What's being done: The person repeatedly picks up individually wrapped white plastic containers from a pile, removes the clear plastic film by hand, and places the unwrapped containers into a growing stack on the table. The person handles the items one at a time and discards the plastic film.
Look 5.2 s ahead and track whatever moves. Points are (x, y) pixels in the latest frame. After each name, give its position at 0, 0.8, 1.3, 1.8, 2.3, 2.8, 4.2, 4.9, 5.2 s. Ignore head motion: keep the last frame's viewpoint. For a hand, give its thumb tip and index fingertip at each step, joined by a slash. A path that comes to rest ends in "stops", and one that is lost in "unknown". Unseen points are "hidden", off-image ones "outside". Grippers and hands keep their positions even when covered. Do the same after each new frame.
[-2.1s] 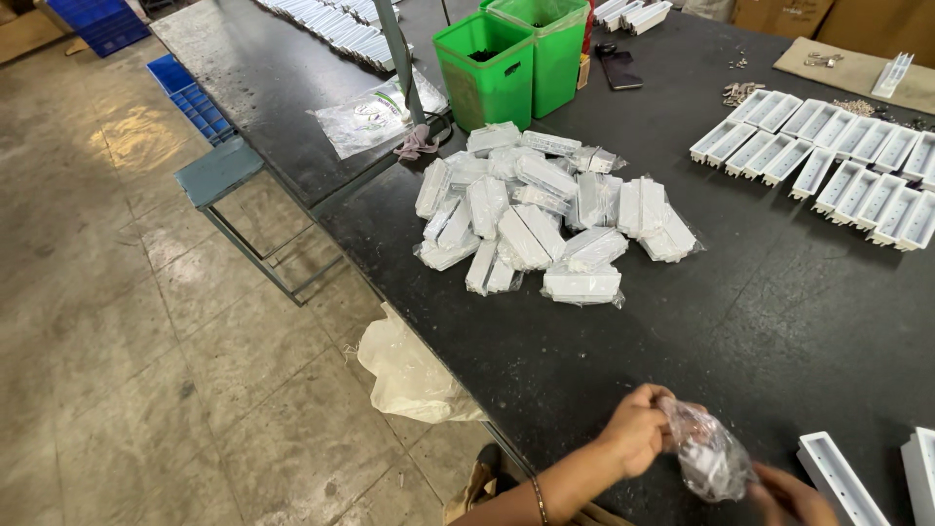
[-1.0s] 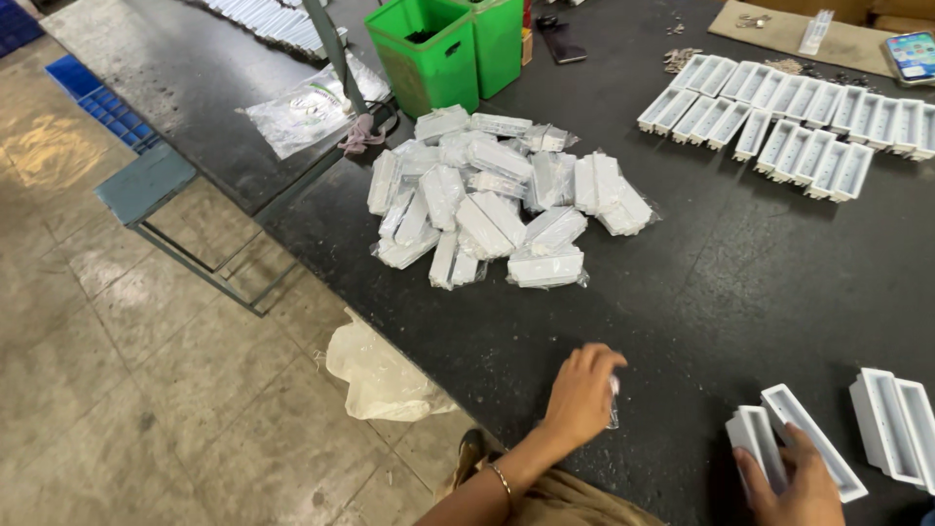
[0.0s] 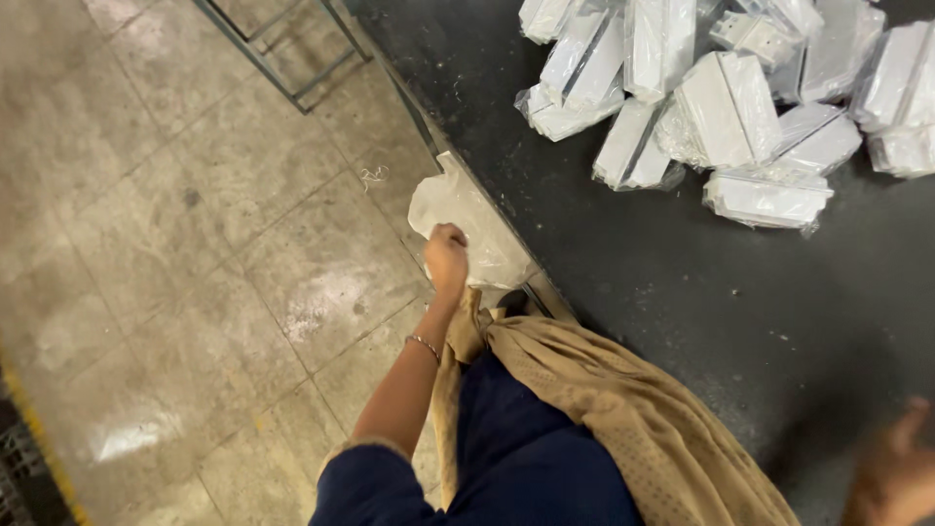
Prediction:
white plastic container: (764, 207) (764, 207) (764, 202) (718, 198) (703, 215) (771, 405) (846, 497) (834, 480) (829, 479)
white plastic container: (768, 184) (768, 184) (776, 183) (734, 186) (729, 206) (796, 388) (857, 496) (846, 452) (841, 449)
clear plastic film: (767, 196) (767, 196) (769, 195) (724, 193) (714, 209) (781, 395) (847, 494) (838, 471) (833, 470)
left hand: (454, 237)/(466, 234) (545, 240)/(554, 245) (535, 254)/(535, 260) (491, 264)/(490, 257) (553, 284)/(545, 279) (727, 371)/(741, 322) (778, 435)/(792, 435) (765, 438)/(785, 435) (756, 438)/(766, 437)
right hand: (885, 415)/(910, 408) (698, 380)/(715, 369) (698, 231)/(809, 210) (690, 216)/(764, 203) (665, 244)/(744, 206) (731, 430)/(806, 396) (775, 449)/(802, 436) (761, 441)/(806, 438) (758, 443)/(801, 438)

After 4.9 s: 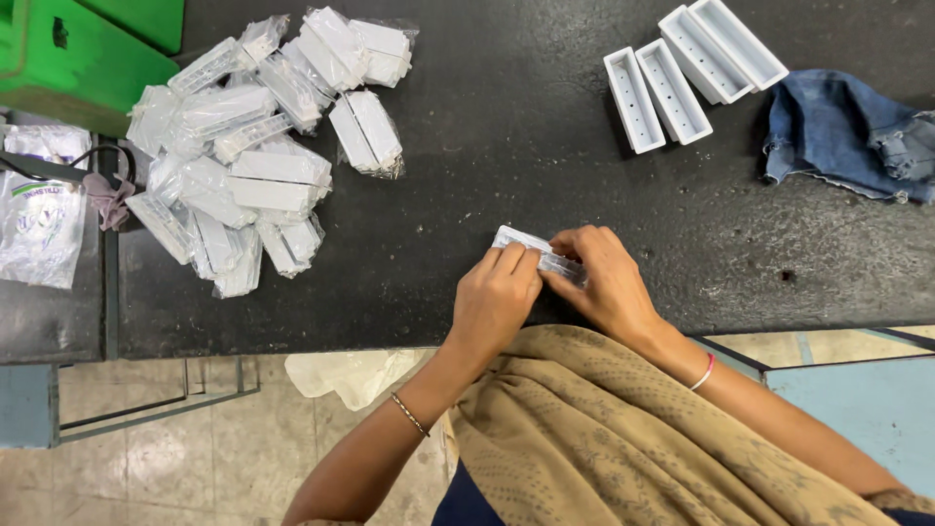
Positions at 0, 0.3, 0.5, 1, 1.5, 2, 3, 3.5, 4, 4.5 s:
white plastic container: (546, 264) (546, 268) (544, 262) (544, 252) (546, 245) (544, 245) (560, 250) (582, 254) (571, 258) (563, 258)
white plastic container: (529, 244) (527, 246) (528, 240) (535, 236) (543, 233) (542, 234) (559, 236) (584, 243) (576, 246) (568, 246)
clear plastic film: (545, 256) (545, 259) (544, 255) (544, 246) (547, 240) (545, 240) (560, 244) (584, 249) (574, 251) (564, 252)
left hand: (536, 274)/(536, 260) (536, 279)/(534, 273) (534, 264)/(531, 262) (533, 255)/(530, 241) (543, 255)/(536, 239) (539, 253)/(533, 245) (579, 258)/(552, 243) (584, 263)/(560, 240) (571, 258)/(555, 238) (559, 250)/(552, 233)
right hand: (547, 274)/(557, 242) (546, 278)/(552, 246) (544, 276)/(552, 247) (551, 271)/(564, 245) (560, 264)/(571, 245) (557, 263)/(566, 247) (581, 259)/(596, 254) (602, 240)/(613, 261) (598, 234)/(606, 257) (568, 248)/(567, 226)

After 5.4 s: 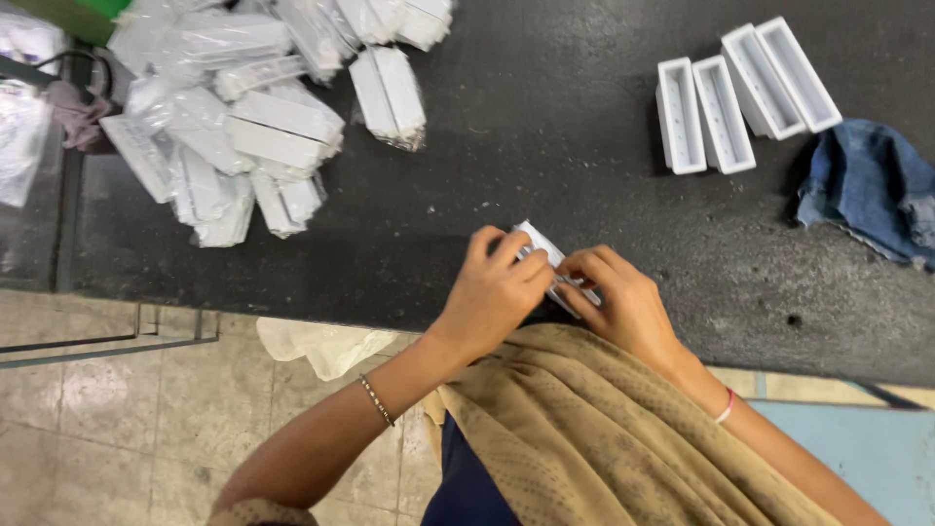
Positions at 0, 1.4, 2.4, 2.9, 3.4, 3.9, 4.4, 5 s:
white plastic container: (558, 278) (551, 274) (552, 274) (550, 273) (536, 256) (545, 267) (547, 263) (553, 259)
clear plastic film: (555, 263) (547, 262) (551, 263) (549, 262) (537, 249) (545, 258) (548, 256) (556, 253)
left hand: (542, 287)/(543, 279) (543, 282)/(542, 265) (539, 276)/(545, 266) (539, 279)/(542, 265) (536, 260)/(530, 252) (542, 266)/(532, 259) (533, 241)/(535, 241) (546, 269)/(534, 253)

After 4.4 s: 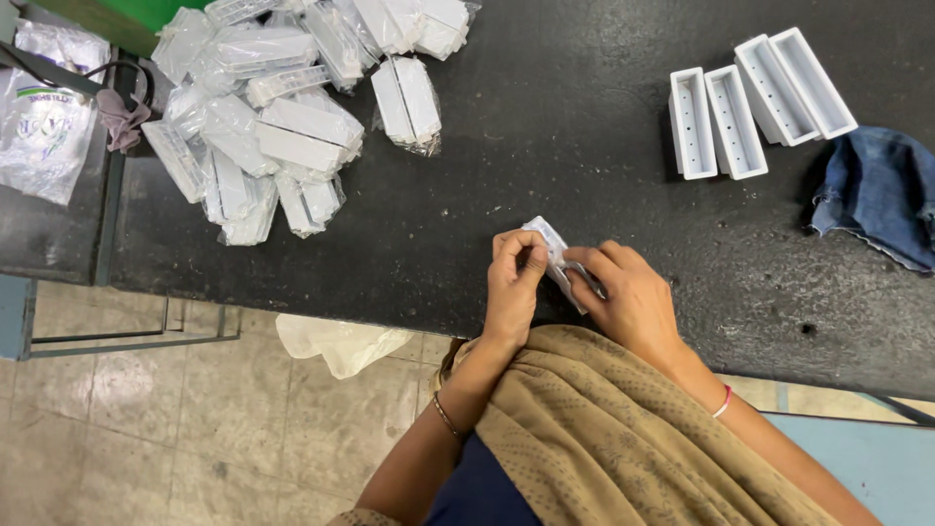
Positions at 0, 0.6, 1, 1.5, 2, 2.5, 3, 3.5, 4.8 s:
white plastic container: (557, 267) (562, 263) (567, 264) (563, 267) (546, 260) (534, 259) (522, 237) (518, 236) (509, 227)
white plastic container: (557, 250) (571, 246) (577, 247) (569, 251) (550, 240) (543, 247) (522, 216) (524, 213) (509, 214)
clear plastic film: (558, 260) (565, 257) (571, 257) (565, 260) (548, 253) (538, 250) (523, 228) (520, 226) (512, 217)
left hand: (543, 245)/(546, 245) (555, 273)/(544, 256) (553, 267)/(554, 249) (533, 247)/(531, 245) (511, 241)/(510, 237) (513, 231)/(519, 223) (498, 203)/(509, 209) (503, 207)/(522, 223) (452, 223)/(449, 221)
right hand: (570, 276)/(570, 257) (566, 282)/(571, 277) (583, 268)/(579, 245) (590, 284)/(592, 275) (562, 288)/(576, 252) (566, 246)/(568, 237) (572, 249)/(576, 240) (532, 253)/(527, 234) (566, 204)/(571, 199)

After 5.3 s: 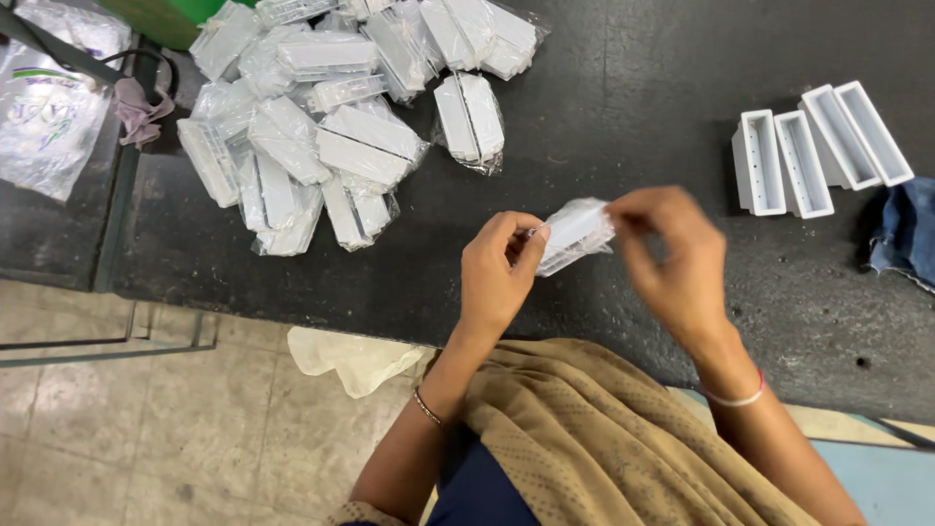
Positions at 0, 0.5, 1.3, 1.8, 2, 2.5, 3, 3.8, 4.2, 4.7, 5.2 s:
white plastic container: (758, 162) (758, 162) (758, 162) (758, 162) (758, 162) (758, 162) (758, 162) (758, 162) (758, 162) (754, 157) (787, 104)
white plastic container: (802, 164) (802, 164) (802, 164) (802, 164) (802, 164) (802, 164) (802, 164) (802, 164) (802, 164) (788, 166) (820, 107)
white plastic container: (839, 137) (839, 137) (839, 137) (839, 137) (839, 137) (839, 137) (839, 137) (839, 137) (831, 138) (814, 135) (853, 106)
white plastic container: (874, 133) (874, 133) (874, 133) (874, 133) (874, 133) (874, 133) (874, 133) (874, 133) (866, 126) (853, 129) (893, 97)
white plastic container: (573, 243) (598, 261) (600, 308) (588, 311) (586, 305) (583, 294) (678, 264) (660, 195) (669, 185) (687, 144) (729, 99)
white plastic container: (571, 225) (575, 247) (584, 292) (568, 297) (576, 283) (574, 274) (676, 214) (700, 173) (701, 183) (714, 152) (757, 104)
clear plastic film: (576, 232) (626, 284) (615, 303) (598, 303) (594, 294) (531, 250) (525, 217) (514, 194) stops
left hand: (545, 228)/(537, 225) (593, 302)/(590, 290) (586, 258)/(587, 254) (568, 240)/(565, 241) (557, 242)/(557, 243) (490, 206)/(491, 205) (528, 190)/(513, 150) (647, 145)/(661, 142) (714, 248)/(702, 169) (728, 220)/(755, 162) (767, 170)/(802, 105)
right hand: (618, 226)/(616, 213) (620, 327)/(648, 287) (612, 307)/(639, 281) (600, 314)/(614, 282) (592, 317)/(608, 280) (600, 291)/(624, 262) (701, 257)/(731, 241) (695, 216)/(714, 198) (822, 177)/(853, 164) (738, 225)/(800, 156) (806, 174)/(845, 122)

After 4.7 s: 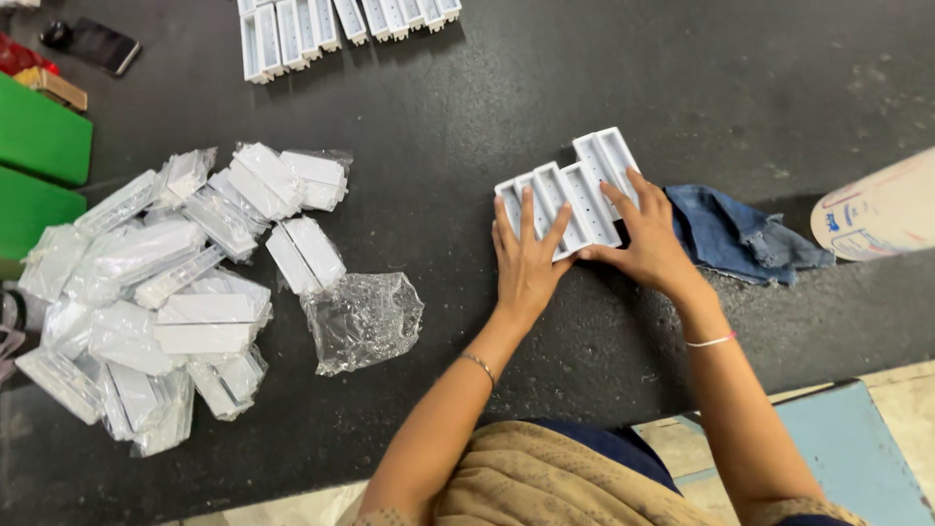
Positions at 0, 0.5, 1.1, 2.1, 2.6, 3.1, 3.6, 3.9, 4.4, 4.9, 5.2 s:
white plastic container: (562, 205) (576, 150) stops
white plastic container: (590, 203) (600, 145) stops
white plastic container: (599, 172) (622, 138) (625, 148) stops
white plastic container: (622, 161) (644, 125) hidden hidden hidden hidden hidden (652, 145) stops
white plastic container: (513, 206) (536, 155) (538, 165) stops
white plastic container: (538, 205) (557, 154) stops
wrapped pair of white containers: (209, 321) (209, 321) (209, 321) (209, 321) (209, 321) (210, 322) (304, 325) (335, 382) (398, 380) (416, 372) (433, 363)
left hand: (576, 254)/(569, 205) (592, 200)/(588, 146) (397, 324)/(334, 307) (291, 438)/(276, 431) (318, 398)/(316, 393) (303, 424)/(307, 423) (272, 521)/(293, 525) (294, 400)/(308, 364) (416, 383)/(410, 348) (434, 370)/(421, 342) (448, 364)/(432, 334)
right hand: (584, 258)/(604, 186) (621, 195)/(629, 147) (480, 329)/(465, 232) (416, 417)/(411, 412) (441, 410)/(435, 398) (280, 350)/(264, 297) (326, 357)/(342, 306) (391, 408)/(386, 333) (425, 381)/(421, 346) (439, 368)/(436, 352) (459, 331)/(462, 331)

